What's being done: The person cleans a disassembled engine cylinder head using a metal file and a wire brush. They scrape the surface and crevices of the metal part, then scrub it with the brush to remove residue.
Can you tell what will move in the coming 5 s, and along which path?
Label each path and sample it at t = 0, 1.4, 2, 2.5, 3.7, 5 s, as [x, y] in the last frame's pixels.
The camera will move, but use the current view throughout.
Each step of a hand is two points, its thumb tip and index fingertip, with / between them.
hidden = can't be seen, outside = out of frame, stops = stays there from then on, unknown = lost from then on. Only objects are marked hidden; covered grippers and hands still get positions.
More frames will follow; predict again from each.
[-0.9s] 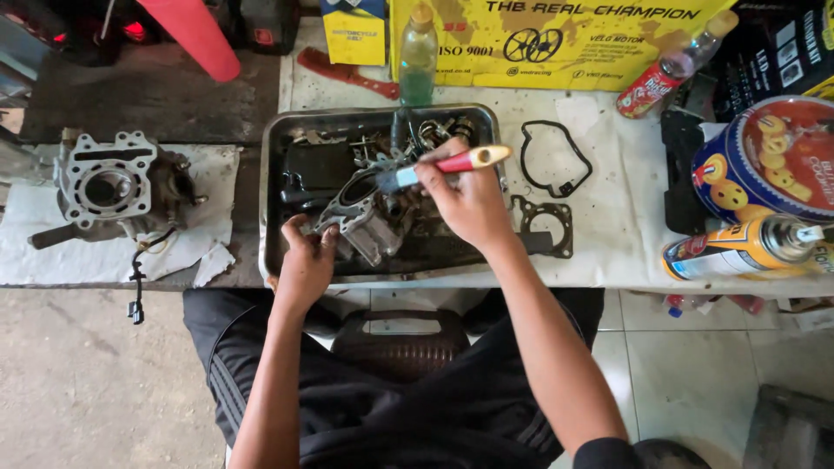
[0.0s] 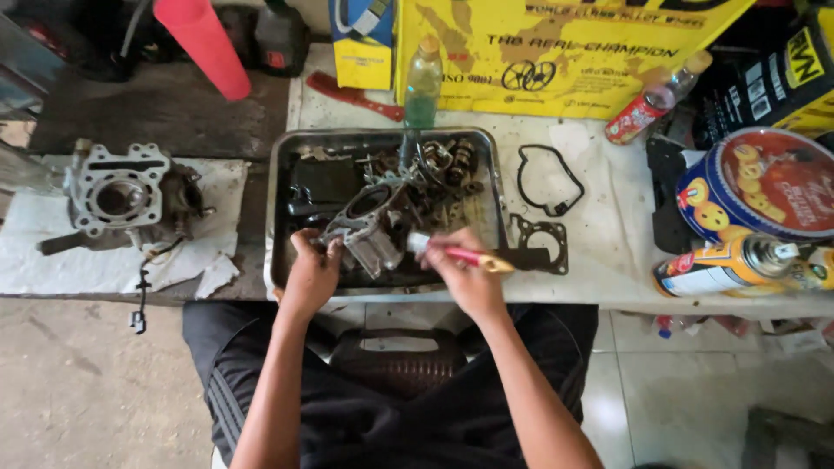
red-handled cleaning brush: [453, 253] [452, 181] [462, 212] [458, 258] [439, 307] [422, 148]
gray metal engine cylinder block: [369, 227] [375, 224] [375, 216] [382, 210] [392, 222] [391, 219]
left hand: [338, 244]/[317, 237] [343, 239]/[322, 239] [342, 236]/[320, 234] [355, 236]/[328, 229] [351, 246]/[333, 210] [359, 251]/[321, 205]
right hand: [414, 251]/[419, 241] [430, 175]/[438, 186] [430, 209]/[445, 209] [429, 248]/[435, 241] [416, 297]/[423, 291] [414, 134]/[409, 135]

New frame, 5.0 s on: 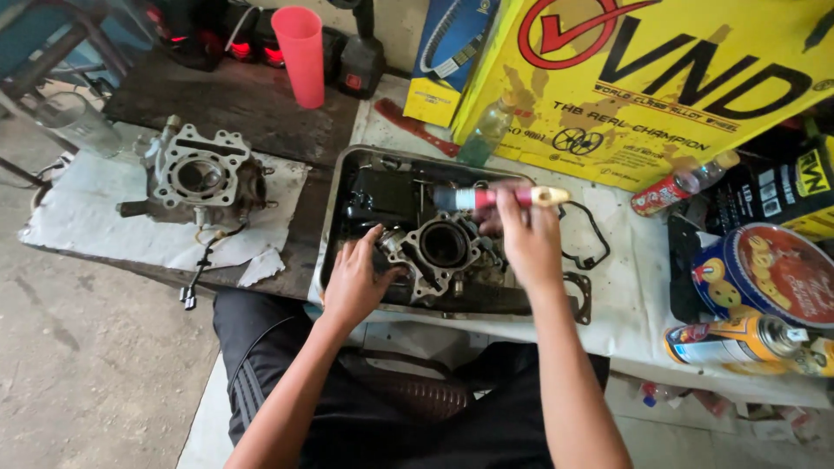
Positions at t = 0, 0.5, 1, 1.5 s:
red-handled cleaning brush: [499, 198] [463, 239] [469, 229] [434, 267]
right hand: [498, 185]/[487, 185] [453, 244]/[450, 234] [454, 234]/[453, 223] [425, 278]/[421, 270]

